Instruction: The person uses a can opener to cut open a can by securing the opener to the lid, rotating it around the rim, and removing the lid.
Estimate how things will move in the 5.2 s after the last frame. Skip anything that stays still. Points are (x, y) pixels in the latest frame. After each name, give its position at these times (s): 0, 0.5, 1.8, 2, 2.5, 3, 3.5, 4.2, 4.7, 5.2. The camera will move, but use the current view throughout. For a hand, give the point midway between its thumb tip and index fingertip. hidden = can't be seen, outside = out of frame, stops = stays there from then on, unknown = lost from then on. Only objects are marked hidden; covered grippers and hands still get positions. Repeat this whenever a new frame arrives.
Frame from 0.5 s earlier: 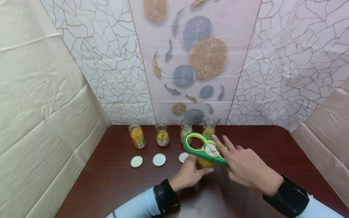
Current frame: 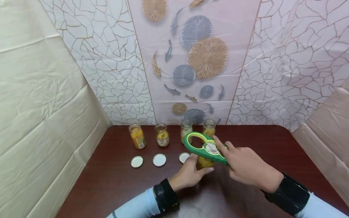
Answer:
green jar opener: (207, 148) (207, 154) (248, 120) (253, 119) (267, 118) (270, 120) (267, 122) (257, 122) (219, 141) (214, 147)
wide glass jar of yellow fruit: (206, 162) (208, 169) (202, 162) (209, 157) (229, 143) (232, 135) stops
large white jar lid with printed top: (212, 149) (212, 154) (252, 122) (257, 121) (271, 120) (275, 122) (271, 123) (261, 123) (224, 142) (218, 147)
left hand: (214, 158) (214, 164) (209, 161) (215, 156) (232, 143) (234, 133) (232, 137) (210, 151) (207, 148) (217, 140)
right hand: (224, 150) (221, 150) (262, 124) (266, 123) (281, 123) (284, 125) (281, 127) (269, 127) (237, 140) (230, 143)

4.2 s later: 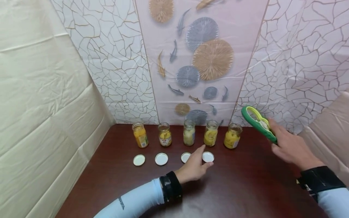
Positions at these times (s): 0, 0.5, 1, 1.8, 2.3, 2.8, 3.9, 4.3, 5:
green jar opener: (260, 124) (222, 142) (216, 148) (218, 148) (237, 132) (246, 127) (249, 128) (256, 131) (264, 129)
large white jar lid with printed top: (264, 125) (227, 143) (220, 148) (221, 149) (213, 150) (232, 166) (234, 163) (231, 162) (231, 162)
left hand: (212, 152) (210, 148) (220, 141) (223, 143) (218, 143) (239, 165) (243, 163) (221, 166) (201, 165)
right hand: (272, 130) (240, 142) (232, 144) (235, 144) (253, 133) (260, 131) (261, 133) (267, 135) (276, 138)

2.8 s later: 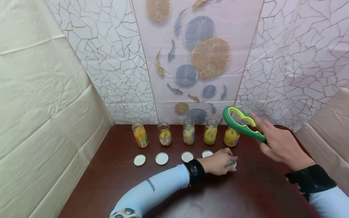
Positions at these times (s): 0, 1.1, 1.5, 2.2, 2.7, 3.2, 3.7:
green jar opener: (245, 124) (248, 126) (255, 128) (263, 127) (264, 138) stops
left hand: (239, 162) (243, 161) (221, 164) (201, 164) (198, 164) (193, 158) (190, 160)
right hand: (258, 128) (260, 130) (266, 132) (275, 135) (273, 143) (272, 145) (271, 145)

